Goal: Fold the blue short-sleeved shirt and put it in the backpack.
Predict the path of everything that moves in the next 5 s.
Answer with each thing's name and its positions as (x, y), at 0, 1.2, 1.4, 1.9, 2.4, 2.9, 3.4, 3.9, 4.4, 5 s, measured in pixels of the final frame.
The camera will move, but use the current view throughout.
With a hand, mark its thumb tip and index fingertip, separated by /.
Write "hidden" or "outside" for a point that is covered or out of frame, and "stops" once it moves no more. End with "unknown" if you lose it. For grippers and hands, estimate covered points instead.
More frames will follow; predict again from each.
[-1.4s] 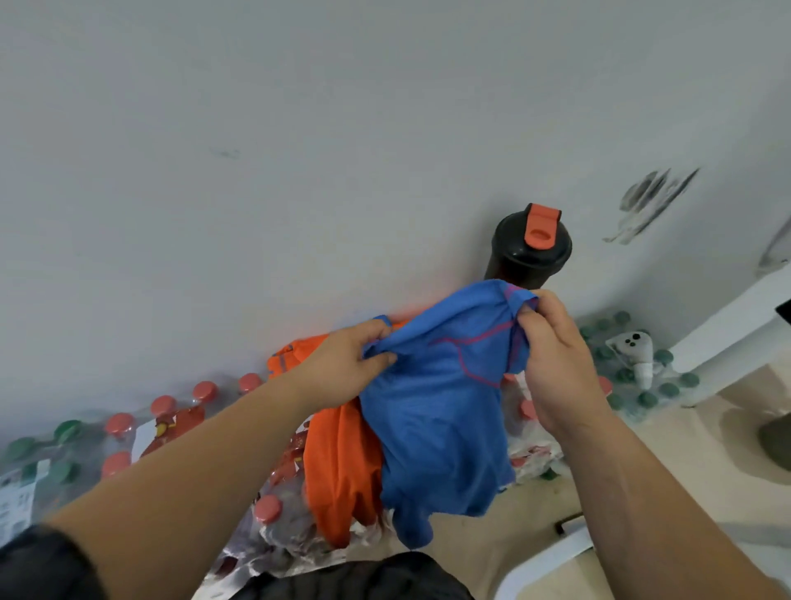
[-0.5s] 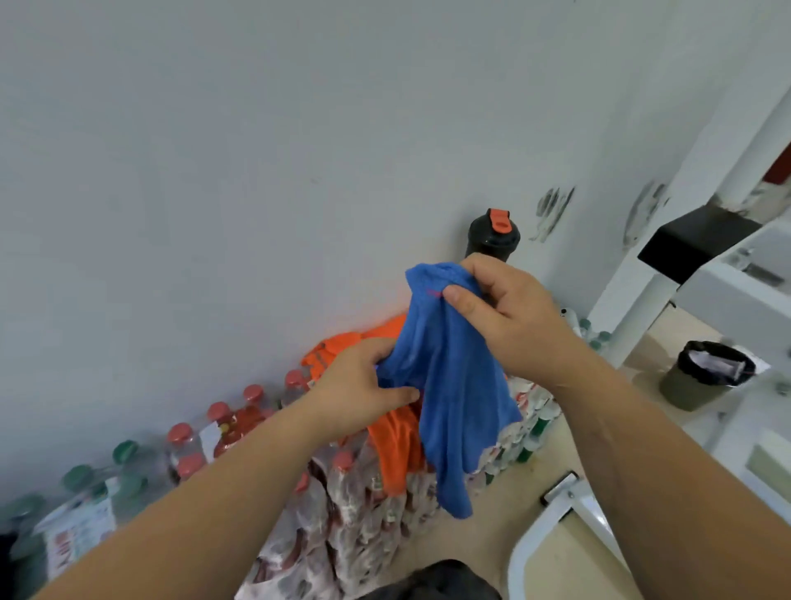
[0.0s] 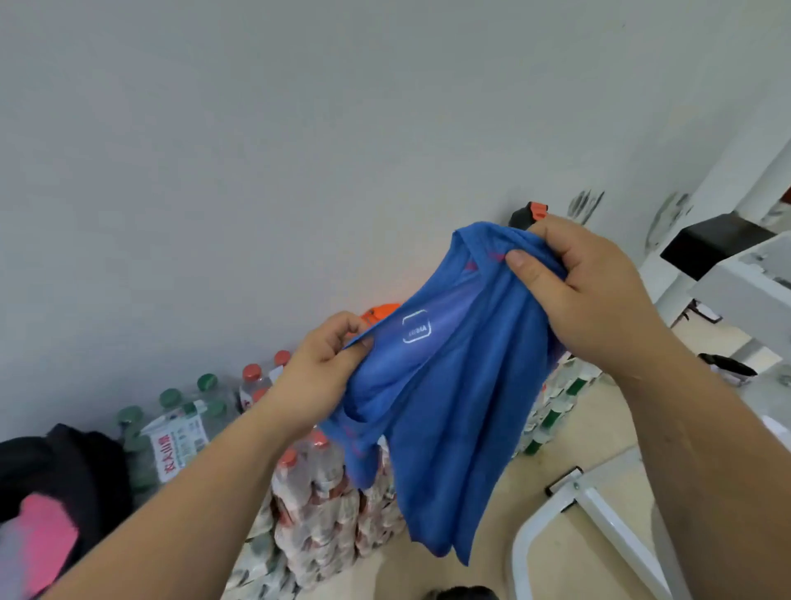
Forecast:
blue short-sleeved shirt: (451, 377) (348, 432) (355, 375) (353, 390) (353, 390) (354, 380) (355, 379) (345, 379) (331, 386) (348, 396)
left hand: (374, 339)/(372, 351) (235, 415)/(247, 441) (238, 329)/(223, 357) (331, 393)/(295, 369) (374, 360)/(355, 332) (405, 366)/(373, 328) (408, 371)/(373, 327) (408, 372)/(369, 325) (400, 386)/(365, 326) (216, 435)/(177, 432)
right hand: (510, 255)/(520, 269) (418, 375)/(430, 378) (400, 289)/(411, 295) (365, 366)/(360, 335) (410, 340)/(417, 319) (414, 322)/(419, 316) (423, 335)/(422, 321) (399, 329)/(392, 318) (386, 371)/(389, 342) (275, 431)/(261, 394)

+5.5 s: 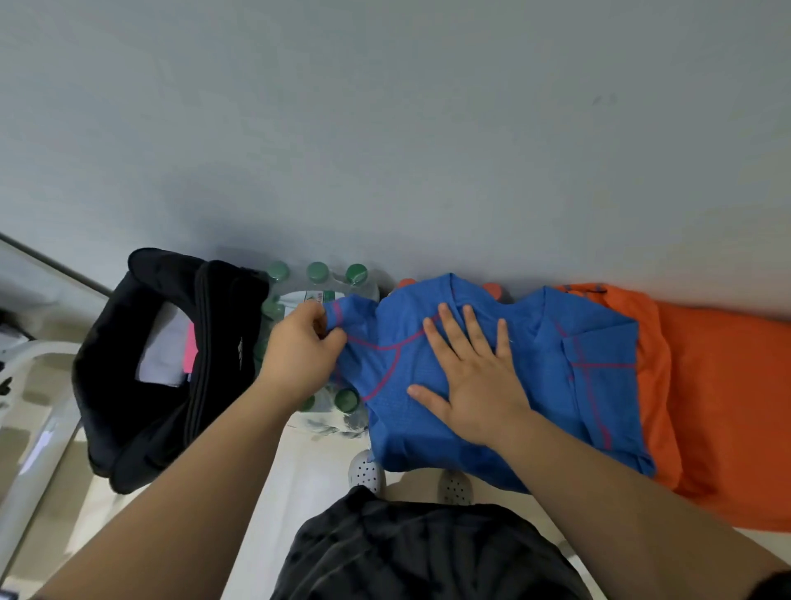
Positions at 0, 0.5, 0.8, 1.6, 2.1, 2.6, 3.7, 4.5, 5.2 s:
blue short-sleeved shirt: (494, 377) (495, 376) (510, 389) (506, 388) (508, 390) (510, 390) (510, 414) (503, 410) (518, 386)
left hand: (330, 337)/(328, 337) (325, 340)/(326, 292) (419, 333)/(430, 298) (428, 320)/(411, 284) (417, 322)/(416, 301) (407, 306)/(397, 298) (409, 361)/(407, 357) (420, 349)/(416, 329) (417, 281)/(416, 275)
right hand: (410, 382)/(431, 320) (399, 385)/(414, 314) (451, 362)/(452, 303) (592, 351)/(592, 307) (592, 348)/(596, 318) (614, 343)/(617, 328) (643, 363)/(630, 353) (610, 384)/(620, 365) (661, 325)/(661, 313)

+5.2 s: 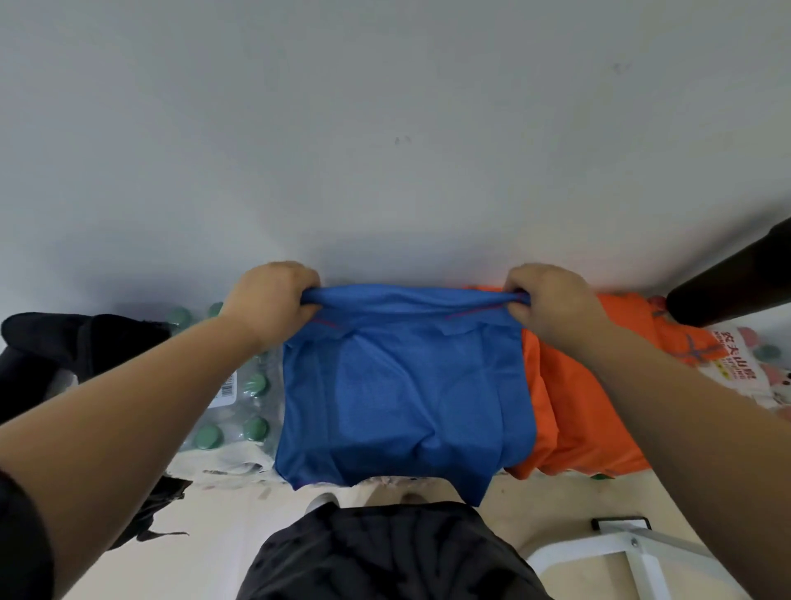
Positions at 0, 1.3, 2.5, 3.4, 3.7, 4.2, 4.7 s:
blue short-sleeved shirt: (408, 381) (413, 385) (415, 398) (420, 352) (417, 376) (421, 377) (424, 376)
left hand: (307, 303)/(306, 298) (320, 319)/(320, 308) (340, 355)/(337, 315) (315, 329)/(316, 320) (353, 424)/(324, 404) (371, 377)/(353, 335) (331, 383)/(292, 333)
right hand: (515, 308)/(512, 298) (500, 311)/(504, 298) (475, 354)/(478, 320) (506, 319)/(508, 302) (495, 414)/(514, 388) (451, 387)/(463, 337) (400, 399)/(405, 344)

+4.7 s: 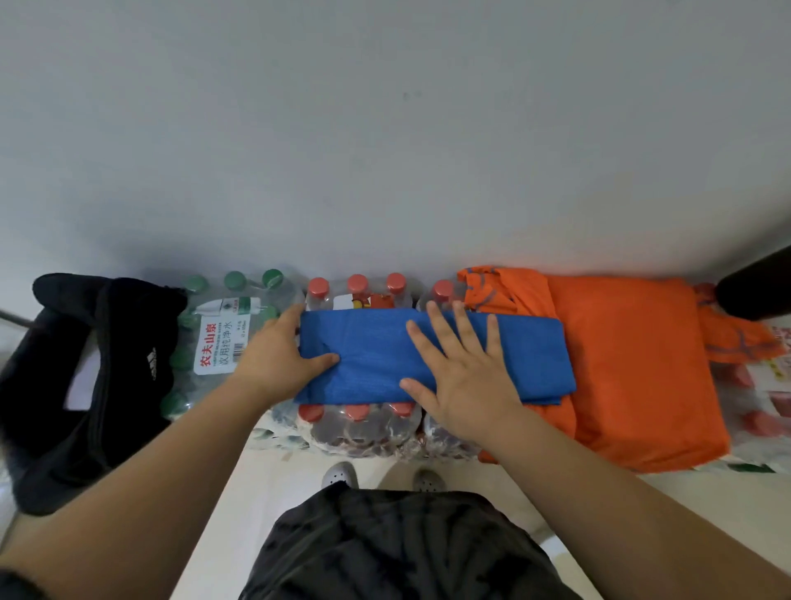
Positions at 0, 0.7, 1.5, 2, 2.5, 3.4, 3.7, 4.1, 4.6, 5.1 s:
blue short-sleeved shirt: (433, 356) (416, 360) (431, 355) (511, 351) (511, 351) (506, 356) (501, 356) (506, 356) (495, 340) (559, 343)
left hand: (338, 357)/(302, 305) (324, 357)/(324, 346) (336, 334)/(343, 311) (538, 339)/(548, 313) (540, 363)/(527, 316) (475, 353)/(445, 299) (474, 358)/(428, 306) (479, 361)/(462, 300) (457, 334)/(446, 258) (583, 374)/(572, 292)
right hand: (405, 378)/(414, 322) (388, 381)/(419, 332) (403, 382)/(418, 334) (572, 359)/(556, 326) (557, 364)/(548, 342) (513, 395)/(502, 338) (517, 397)/(507, 343) (521, 410)/(508, 351) (492, 406)/(487, 340) (614, 361)/(578, 324)

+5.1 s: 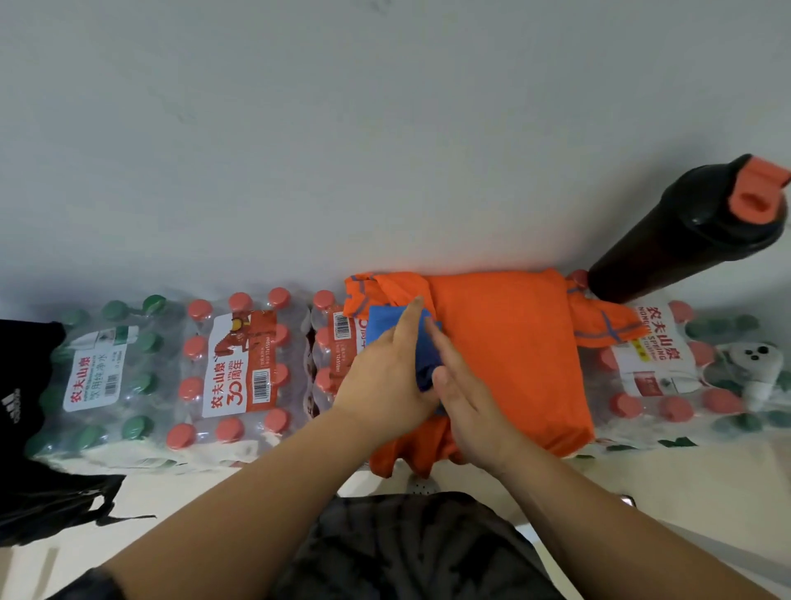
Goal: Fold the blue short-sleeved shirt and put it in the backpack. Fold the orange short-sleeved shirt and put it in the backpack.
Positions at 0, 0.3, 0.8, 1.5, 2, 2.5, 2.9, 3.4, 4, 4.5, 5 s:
blue short-sleeved shirt: (403, 346) (403, 360) (414, 363) (409, 360) (310, 342) outside outside outside (29, 387) (46, 378) (12, 382)
left hand: (435, 374)/(418, 294) (409, 361)/(407, 325) (429, 383)/(416, 325) (402, 369)/(407, 305) (298, 349)/(293, 299) outside outside outside (19, 393)/(31, 361) (48, 390)/(71, 360) (24, 395)/(45, 360)
right hand: (434, 362)/(427, 325) (425, 383)/(420, 357) (422, 404)/(419, 353) (426, 372)/(423, 350) (319, 355)/(324, 308) outside outside outside outside outside outside

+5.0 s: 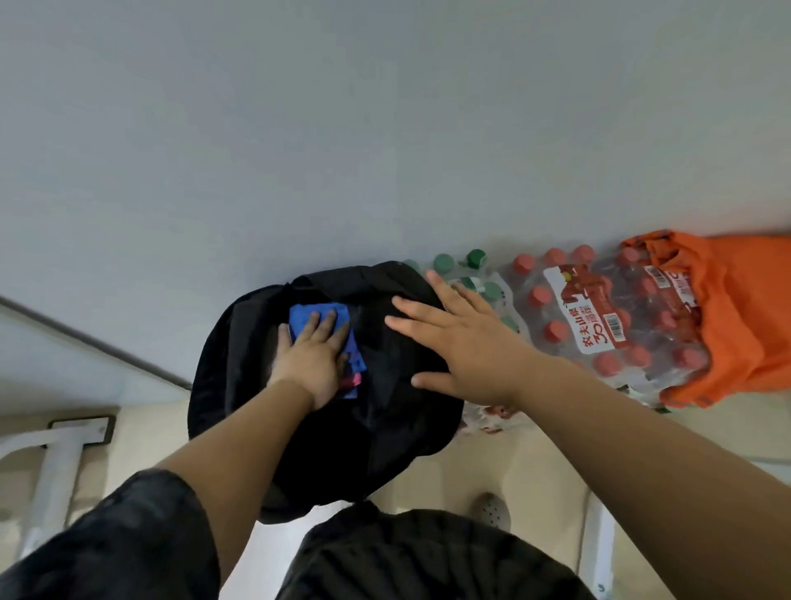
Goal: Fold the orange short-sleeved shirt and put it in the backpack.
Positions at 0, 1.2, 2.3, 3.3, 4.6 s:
blue short-sleeved shirt: (324, 338) hidden hidden hidden (485, 360)
orange short-sleeved shirt: (735, 315) (735, 315) (714, 314) (696, 338) (650, 407)
left hand: (346, 349)/(345, 316) (727, 344)/(717, 304) (702, 345)/(683, 346) (686, 298)/(679, 297) (658, 444)/(627, 387)
right hand: (410, 376)/(387, 311) (731, 388)/(724, 338) (765, 324)/(773, 315) (779, 298)/(776, 261) outside

